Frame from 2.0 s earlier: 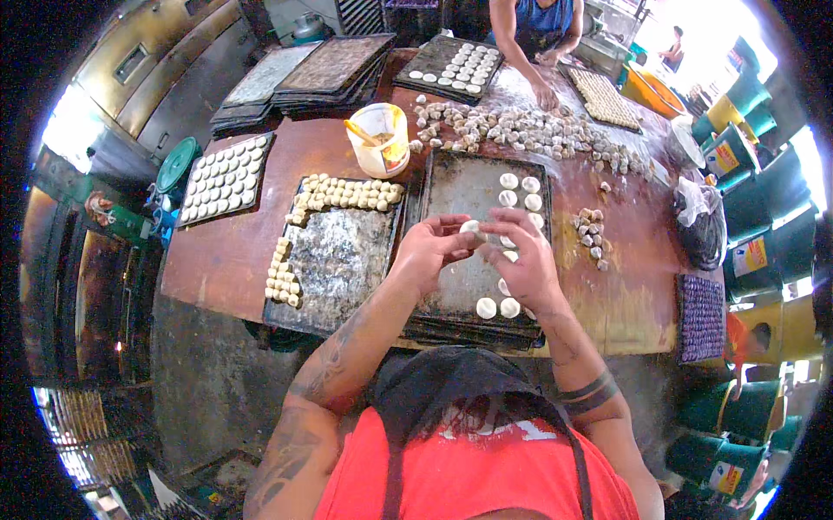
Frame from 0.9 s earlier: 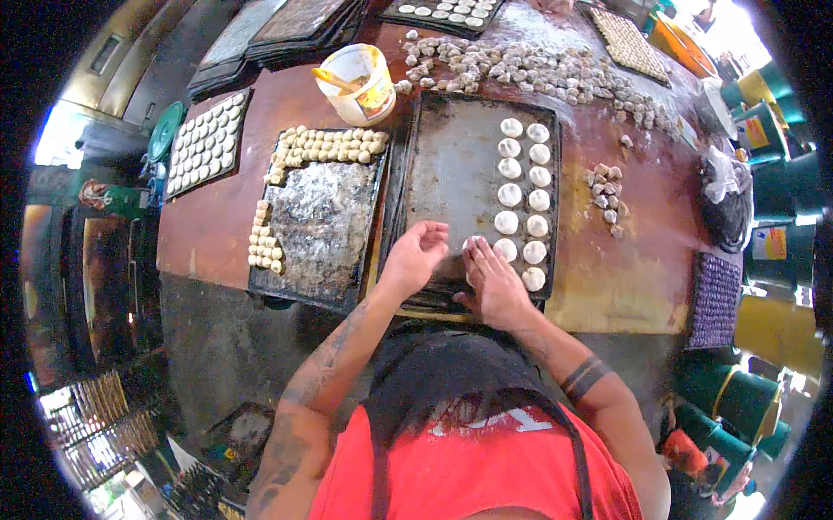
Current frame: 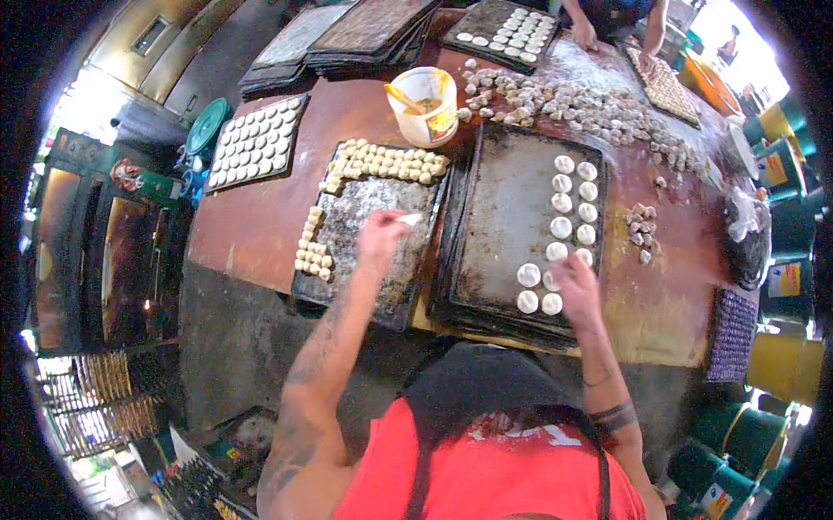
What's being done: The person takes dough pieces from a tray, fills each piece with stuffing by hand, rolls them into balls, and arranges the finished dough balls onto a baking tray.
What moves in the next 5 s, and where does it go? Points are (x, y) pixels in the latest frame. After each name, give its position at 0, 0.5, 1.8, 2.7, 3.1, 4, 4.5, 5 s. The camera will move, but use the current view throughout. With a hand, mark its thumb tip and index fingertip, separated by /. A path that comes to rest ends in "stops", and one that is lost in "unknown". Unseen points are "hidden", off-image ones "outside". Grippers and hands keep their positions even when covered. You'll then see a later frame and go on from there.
white dough piece: (410, 218) (515, 236) (544, 230) (533, 249) stops
white dough piece: hidden hidden hidden (369, 242) (361, 228) (544, 222) (558, 257) (538, 233)
brown filling lump: (609, 257) (519, 243) hidden hidden hidden hidden hidden hidden
left hand: (403, 226)/(400, 217) (507, 240)/(510, 226) (536, 247)/(524, 217) (366, 239)/(364, 238) (357, 230)/(355, 226) (535, 230)/(533, 219) (562, 257)/(561, 242) (530, 271)/(509, 238)
right hand: (556, 270)/(555, 263) (524, 250)/(528, 216) (541, 239)/(551, 223) (648, 267)/(654, 261) (576, 262)/(572, 259) (547, 232)/(550, 217) (534, 265)/(546, 245) (539, 237)/(539, 229)

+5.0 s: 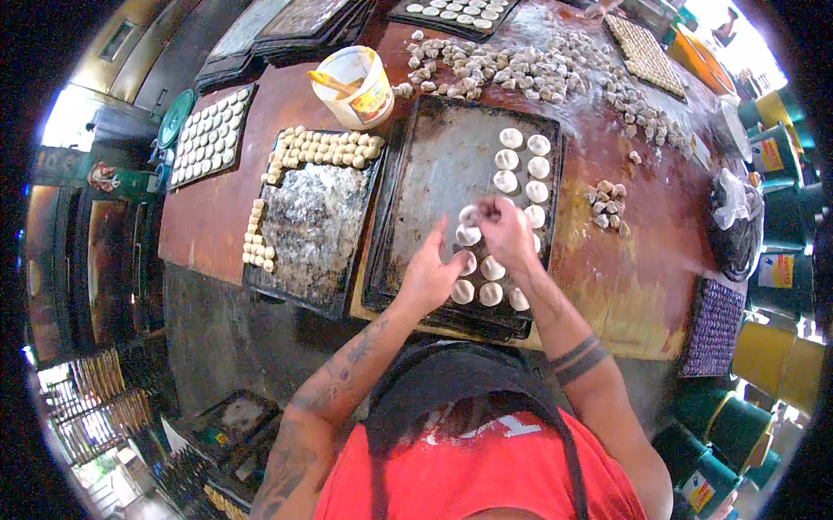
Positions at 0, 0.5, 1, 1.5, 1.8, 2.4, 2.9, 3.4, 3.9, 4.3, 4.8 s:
white dough piece: hidden hidden hidden (342, 219) (348, 226) (383, 202) (473, 224) (472, 175) stops
brown filling lump: hidden hidden (616, 265) (368, 224) (384, 228) hidden hidden hidden hidden hidden hidden
left hand: (462, 257)/(442, 222) (403, 275)/(402, 261) (267, 255)/(263, 255) (368, 214)/(373, 202) (372, 224)/(381, 208) (410, 205)/(413, 188) (470, 232)/(477, 221) (429, 246)/(411, 217) (363, 253)/(362, 244) (271, 234)/(265, 234) (404, 212)/(413, 200)
right hand: (473, 220)/(476, 209) (523, 179)/(525, 173) (626, 251)/(618, 247) (374, 230)/(376, 215) (378, 232)/(379, 208) (423, 209)/(419, 191) (452, 238)/(460, 220) (476, 177)/(483, 158) (605, 188)/(614, 189) (601, 250)/(595, 259) (411, 229)/(413, 209)

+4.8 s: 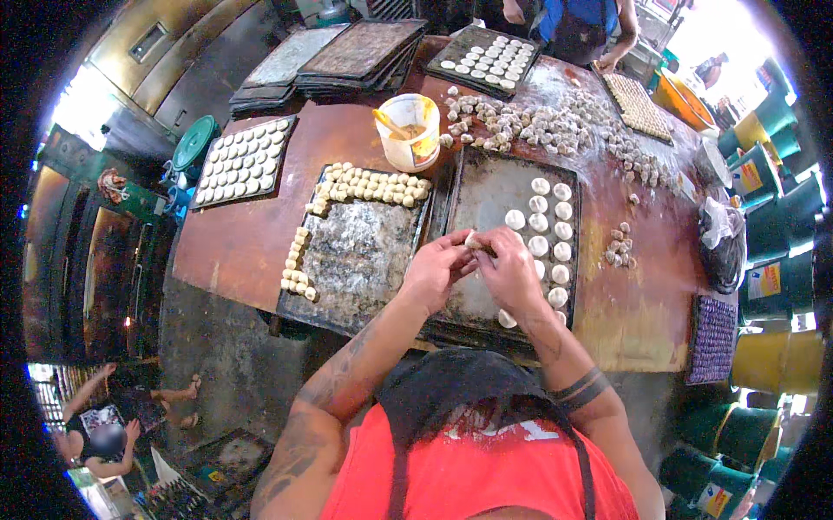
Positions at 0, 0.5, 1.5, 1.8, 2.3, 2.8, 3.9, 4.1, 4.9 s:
white dough piece: (470, 239) (513, 227) (506, 235) (514, 195) stops
white dough piece: hidden hidden hidden hidden hidden hidden (519, 224) (507, 218) (525, 190)
brown filling lump: (476, 246) (510, 233) hidden hidden hidden hidden hidden hidden hidden
left hand: (468, 242)/(470, 234) (501, 236)/(500, 230) (492, 248)/(486, 233) (490, 256)/(476, 223) (410, 280)/(408, 270) (312, 274)/(307, 275) (508, 232)/(502, 219) (501, 219)/(502, 211) (495, 241)/(491, 202)
right hand: (475, 257)/(477, 239) (514, 232)/(508, 223) (500, 250)/(504, 239) (511, 202)/(513, 191) (597, 215)/(600, 217) (616, 260)/(613, 261) (526, 225)/(526, 215) (519, 232)/(518, 215) (514, 196)/(518, 193)

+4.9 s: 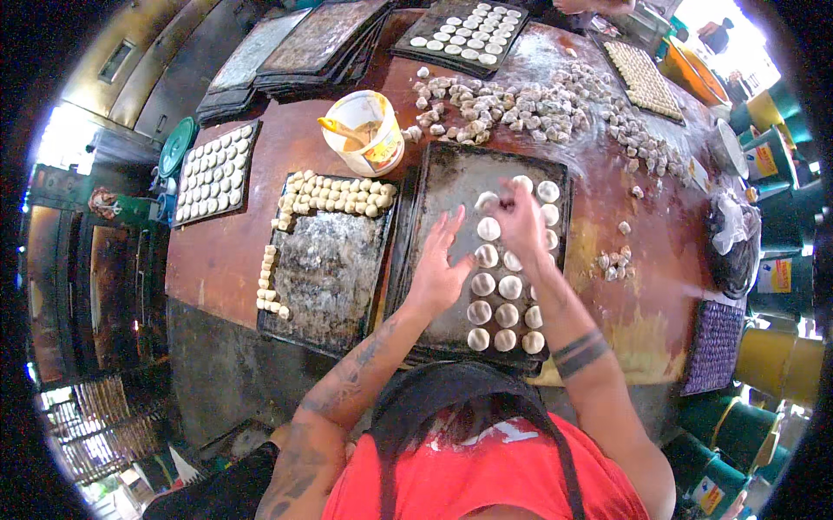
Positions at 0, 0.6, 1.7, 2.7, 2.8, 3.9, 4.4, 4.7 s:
white dough piece: (505, 195) (490, 187) stops
white dough piece: hidden hidden (451, 282) (476, 289) (466, 288) (445, 345) stops
white dough piece: hidden hidden hidden hidden hidden (321, 300) (384, 283) (452, 291)
brown filling lump: hidden hidden hidden hidden hidden hidden (504, 286) (464, 279)
left hand: (468, 258)/(462, 215) (337, 256)/(335, 250) (452, 278)/(454, 262) (462, 283)/(475, 277) (463, 281)/(472, 273) (313, 294)/(310, 291) (385, 277)/(386, 268) (455, 273)/(460, 263)
right hand: (492, 202)/(499, 197) (593, 177)/(600, 169) (461, 286)/(460, 263) (454, 293)/(459, 276) (454, 288)/(461, 268) (610, 265)/(612, 256) (502, 294)/(505, 277) (467, 282)/(467, 271)

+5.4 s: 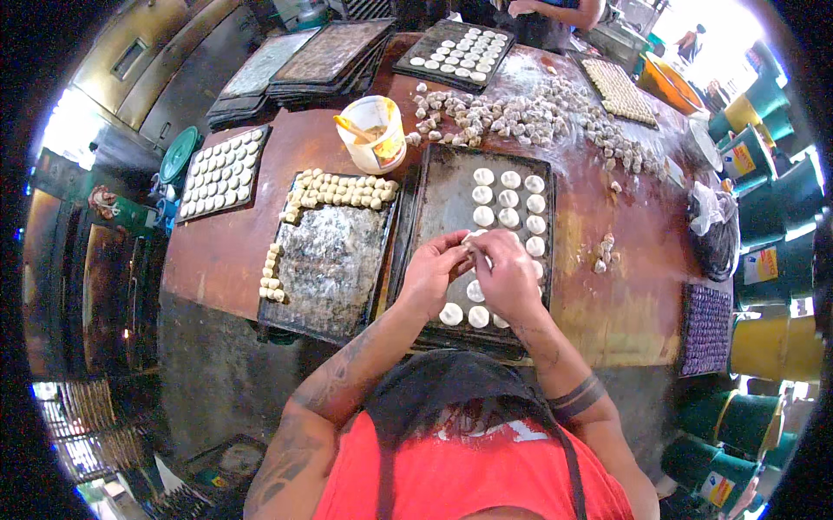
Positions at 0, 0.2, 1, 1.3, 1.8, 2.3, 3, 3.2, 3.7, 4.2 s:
white dough piece: (471, 239) (478, 243) (477, 247) (454, 248) (425, 307) stops
white dough piece: hidden hidden hidden hidden hidden (342, 283) (449, 245) (457, 248) (484, 232) (474, 256)
brown filling lump: hidden hidden hidden hidden hidden (619, 252) (458, 255) (460, 253) hidden hidden
left hand: (466, 242)/(468, 235) (473, 240)/(473, 229) (476, 243)/(476, 232) (449, 249)/(451, 240) (399, 286)/(388, 264) (342, 287)/(339, 283) (449, 250)/(448, 239) (461, 247)/(464, 242) (475, 242)/(470, 224) (473, 257)/(476, 246)
right hand: (478, 253)/(477, 241) (485, 249)/(494, 232) (466, 259)/(467, 231) (439, 277)/(452, 242) (438, 315)/(432, 299) (608, 259)/(613, 255) (461, 260)/(463, 247) (469, 262)/(458, 239) (493, 232)/(489, 221) (452, 272)/(456, 246)

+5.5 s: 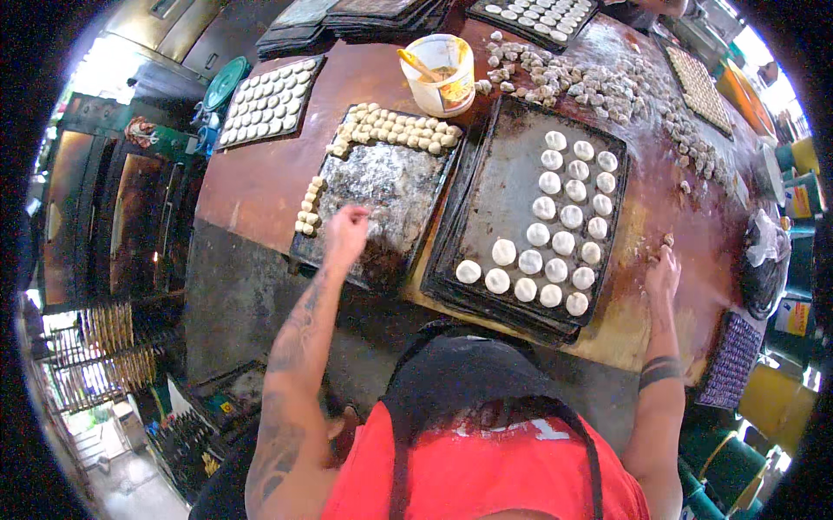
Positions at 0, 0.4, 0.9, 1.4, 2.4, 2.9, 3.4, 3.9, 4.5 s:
white dough piece: (368, 221) (368, 199) (523, 222) (549, 213) (475, 246) stops
white dough piece: hidden hidden hidden hidden hidden (332, 177) (482, 211) (548, 217) (537, 177)
brown filling lump: hidden hidden hidden hidden hidden hidden (590, 247) (552, 225) hidden
left hand: (363, 217)/(362, 212) (365, 201)/(364, 192) (514, 223)/(515, 210) (534, 222)/(530, 200) (450, 241)/(438, 207) (329, 184)/(324, 174) (485, 214)/(486, 207) (546, 213)/(549, 201) (541, 185)/(537, 168)
right hand: (658, 257)/(662, 252) (595, 260)/(589, 270) (528, 235)/(537, 209) (547, 221)/(553, 202) (484, 241)/(488, 230) (598, 228)/(612, 208) (587, 251)/(596, 239) (548, 232)/(553, 219) (551, 209)/(554, 181)

